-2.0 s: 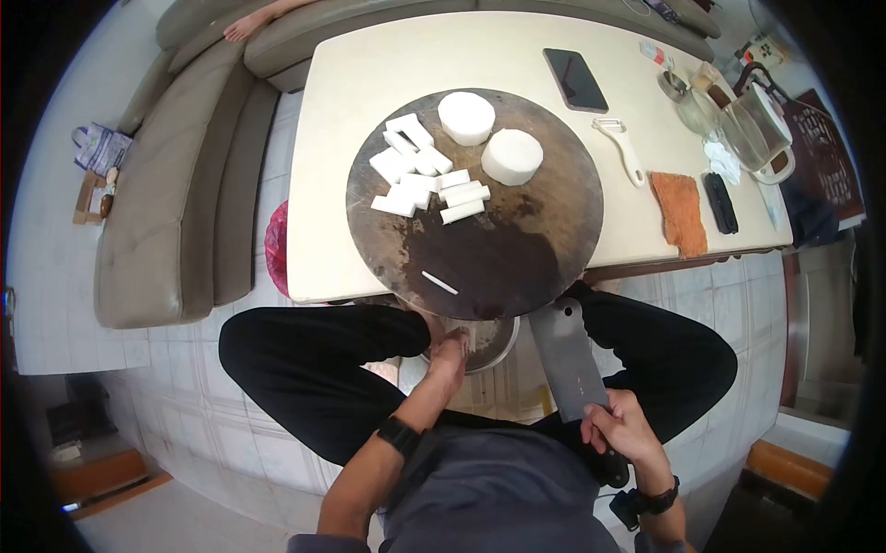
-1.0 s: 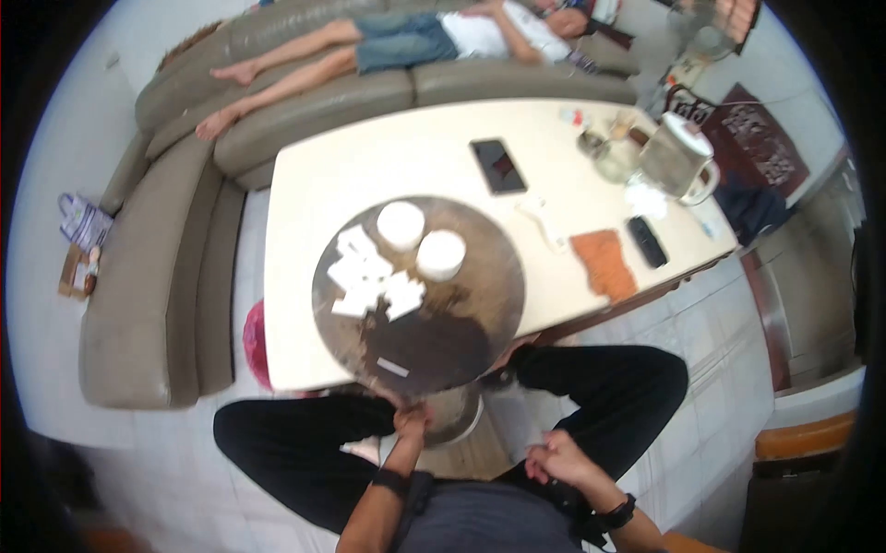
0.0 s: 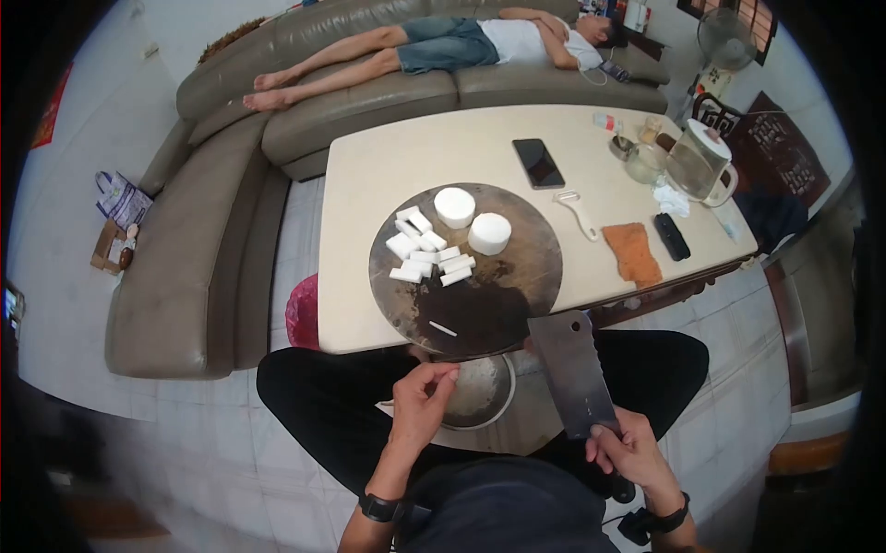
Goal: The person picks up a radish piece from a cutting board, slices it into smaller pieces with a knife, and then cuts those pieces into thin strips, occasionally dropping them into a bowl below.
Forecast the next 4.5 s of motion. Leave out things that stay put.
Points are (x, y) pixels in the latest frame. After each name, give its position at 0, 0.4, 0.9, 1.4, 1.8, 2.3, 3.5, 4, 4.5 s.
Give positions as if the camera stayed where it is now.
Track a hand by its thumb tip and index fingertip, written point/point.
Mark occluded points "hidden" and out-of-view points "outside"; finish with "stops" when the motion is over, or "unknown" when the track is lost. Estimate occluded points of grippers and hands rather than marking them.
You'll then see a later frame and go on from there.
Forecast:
steel cleaver: (574, 376) (493, 327) (464, 338) (457, 341) (429, 321) (514, 303) (493, 333) (549, 274) (538, 249)
thin white radish strip: (443, 329) (443, 329) (444, 333) (443, 336) (443, 337) (440, 328) hidden (459, 402) hidden
left hand: (457, 376)/(460, 371) (443, 351)/(442, 332) (443, 353)/(443, 334) (442, 361)/(439, 346) (441, 362)/(440, 346) (436, 343)/(437, 317) (444, 331)/(458, 317) (455, 388)/(461, 382) (458, 387)/(459, 384)
right hand: (596, 431)/(590, 434) (548, 373)/(540, 354) (530, 379)/(520, 356) (533, 391)/(524, 367) (495, 368)/(495, 354) (548, 345)/(547, 360) (531, 375)/(525, 394) (588, 331)/(575, 334) (578, 309)/(570, 318)

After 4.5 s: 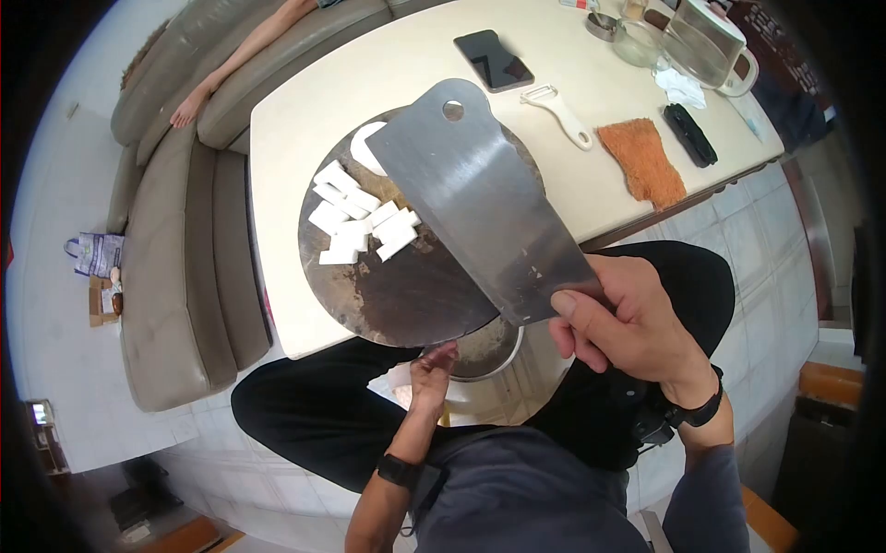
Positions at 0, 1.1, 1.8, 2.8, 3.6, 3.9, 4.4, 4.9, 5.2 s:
steel cleaver: (482, 205) (501, 194) (439, 264) (419, 307) (408, 347) (378, 335) (352, 314) (380, 336) (382, 338)
rectangular white radish piece: (397, 245) (417, 302) (420, 320) (392, 324) stops
left hand: (451, 351)/(452, 344) (396, 313)/(403, 294) (407, 335)/(412, 307) (397, 347)/(389, 332) (399, 363)/(396, 354) (403, 365)/(397, 347) (399, 353)/(398, 342) (397, 355)/(396, 345) (395, 359)/(395, 350)
right hand: (562, 300)/(552, 312) (556, 295)/(552, 298) (516, 338)/(519, 325) (508, 370)/(499, 348) (505, 395)/(501, 357) (471, 388)/(467, 350) (442, 365)/(440, 347) (487, 387)/(488, 367) (481, 382)/(484, 363)

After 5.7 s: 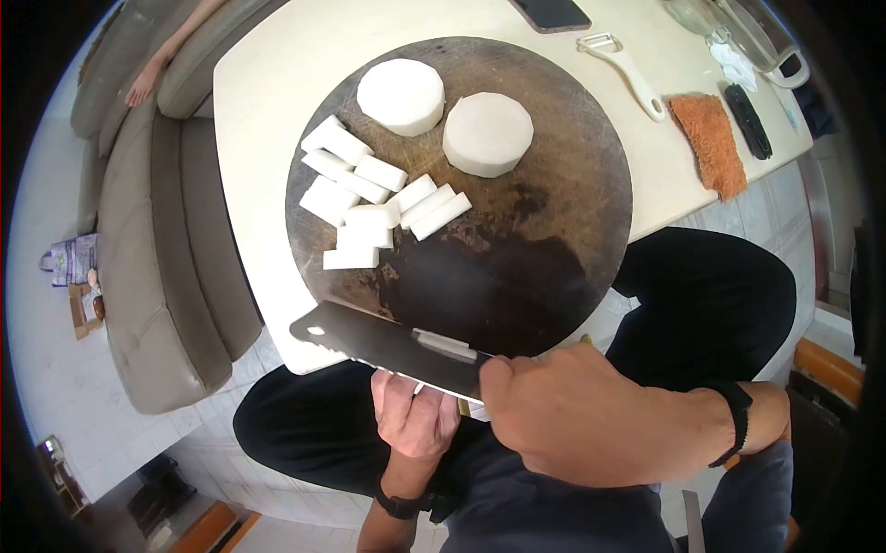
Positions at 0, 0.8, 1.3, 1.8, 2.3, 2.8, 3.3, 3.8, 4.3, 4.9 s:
steel cleaver: (388, 351) (427, 379) (404, 366) (426, 321) (455, 255) (529, 194) (669, 119) (642, 121) (548, 191) (467, 375)
rectangular white radish piece: (439, 342) (438, 344) (439, 347) (439, 351) (447, 362) (455, 374) (455, 374) hidden hidden (456, 337)
flat white radish slice: hidden hidden hidden (482, 319) (462, 314) (438, 308) (498, 211) stops
pair of thin radish slices: hidden hidden (479, 338) (479, 338) (479, 338) (479, 338) (479, 338) (497, 279) (488, 269) (488, 269)
left hand: (443, 375)/(441, 374) (434, 383)/(436, 381) (444, 377)/(440, 372) (455, 362)/(449, 365) (369, 347)/(409, 273) (411, 307)/(413, 281) (469, 306)/(464, 266) (494, 304)/(495, 266) (437, 366)/(449, 344) (456, 383)/(460, 369)
right hand: (519, 426)/(516, 400) (560, 428)/(569, 411) (534, 434)/(539, 406) (539, 385)/(547, 369) (597, 378)/(602, 402) (634, 354)/(629, 379) (711, 295)/(696, 323) (695, 312)/(686, 340) (633, 338)/(631, 352) (605, 421)/(600, 397)

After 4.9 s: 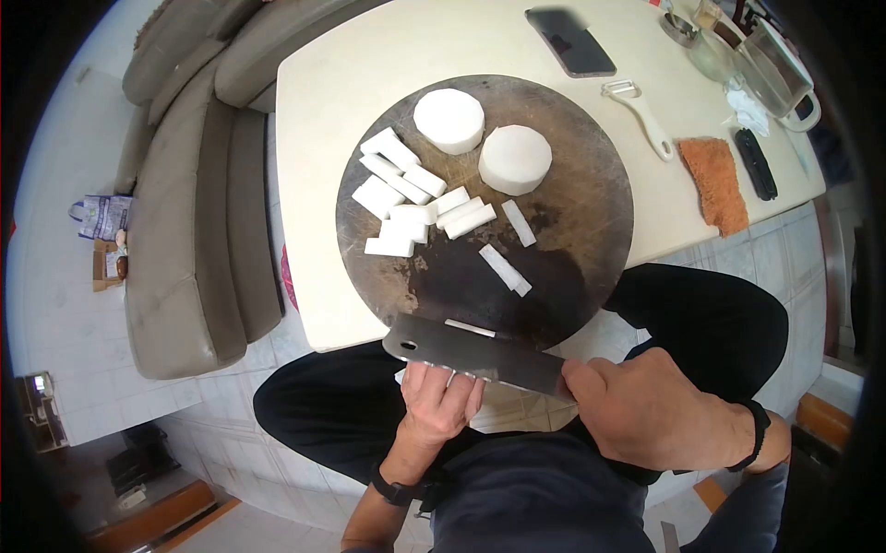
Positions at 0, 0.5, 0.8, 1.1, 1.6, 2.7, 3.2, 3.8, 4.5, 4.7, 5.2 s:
steel cleaver: (476, 357) (475, 357) (445, 347) (439, 334) (465, 358) (457, 358) (418, 342) (451, 348) (466, 300) (479, 265) (487, 257)
left hand: (464, 373)/(470, 359) (476, 376)/(471, 364) (470, 367)/(470, 354) (474, 359)/(472, 353) (467, 368)/(470, 355) (470, 367)/(468, 361) (475, 363)/(470, 357) (476, 364)/(470, 359) (473, 350)/(477, 332) (481, 328)/(482, 303) (469, 298)/(486, 266)
right hand: (594, 414)/(590, 389) (590, 408)/(590, 380) (561, 404)/(560, 382) (551, 387)/(552, 373) (582, 413)/(580, 392) (572, 410)/(572, 393) (533, 398)/(527, 380) (572, 404)/(569, 384) (546, 359)/(554, 349) (561, 335)/(575, 328) (576, 353)/(592, 378)

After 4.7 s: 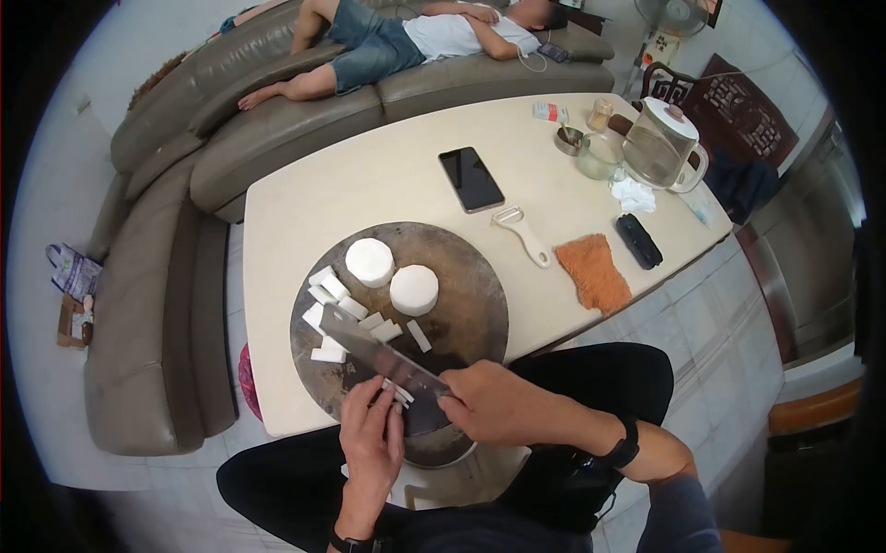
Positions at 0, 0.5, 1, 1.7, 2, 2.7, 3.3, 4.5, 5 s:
steel cleaver: (383, 362) (384, 355) (407, 338) (395, 392) (384, 430) (344, 417) (374, 431) (397, 372) (390, 408)
rectangular white radish piece: hidden hidden (369, 408) (374, 418) (378, 417) (381, 418) (381, 421) hidden (383, 443)
left hand: (394, 409)/(391, 390) (377, 382)/(388, 362) (360, 399)/(354, 387) (366, 429)/(359, 419) (384, 442)/(378, 429) (380, 449)/(378, 436) (381, 448)/(378, 437) (378, 445)/(383, 432) (367, 437)/(371, 411)
right hand: (443, 404)/(457, 400) (447, 410)/(463, 427) (465, 395)/(476, 407) (464, 431)/(476, 425) (472, 465)/(471, 452) (427, 461)/(422, 444) (461, 474)/(455, 457) (463, 420)/(477, 425) (456, 450)/(479, 464)

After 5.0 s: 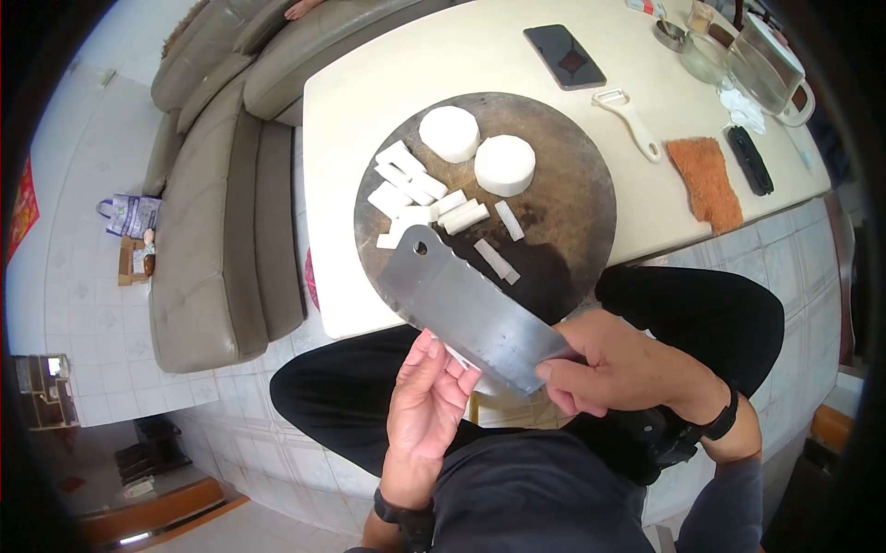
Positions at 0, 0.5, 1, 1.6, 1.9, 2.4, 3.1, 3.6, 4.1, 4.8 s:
steel cleaver: (468, 311) (486, 278) (494, 278) (517, 248) (507, 260) (483, 282) (467, 330) (460, 330) (484, 280) (499, 269)
rectangular white radish piece: (454, 354) (482, 372) hidden hidden hidden hidden hidden hidden hidden hidden
curved radish sliver: hidden hidden hidden (477, 294) (475, 316) (468, 316) (472, 317) (472, 316) (472, 318) (490, 359)
left hand: (435, 346)/(443, 312) (475, 379)/(480, 359) (476, 376)/(479, 357) (459, 301)/(458, 284) (458, 320)/(460, 309) (454, 349)/(455, 325) (465, 356)/(462, 332) (467, 355)/(464, 341) (468, 348)/(457, 316) (497, 380)/(497, 371)
right hand: (546, 375)/(569, 397) (570, 353)/(589, 378) (571, 355)/(582, 370) (585, 329)/(600, 347) (581, 338)/(592, 351) (566, 346)/(576, 343) (571, 375)/(570, 359) (574, 374)/(564, 352) (571, 344)/(584, 338) (581, 338)/(595, 337)

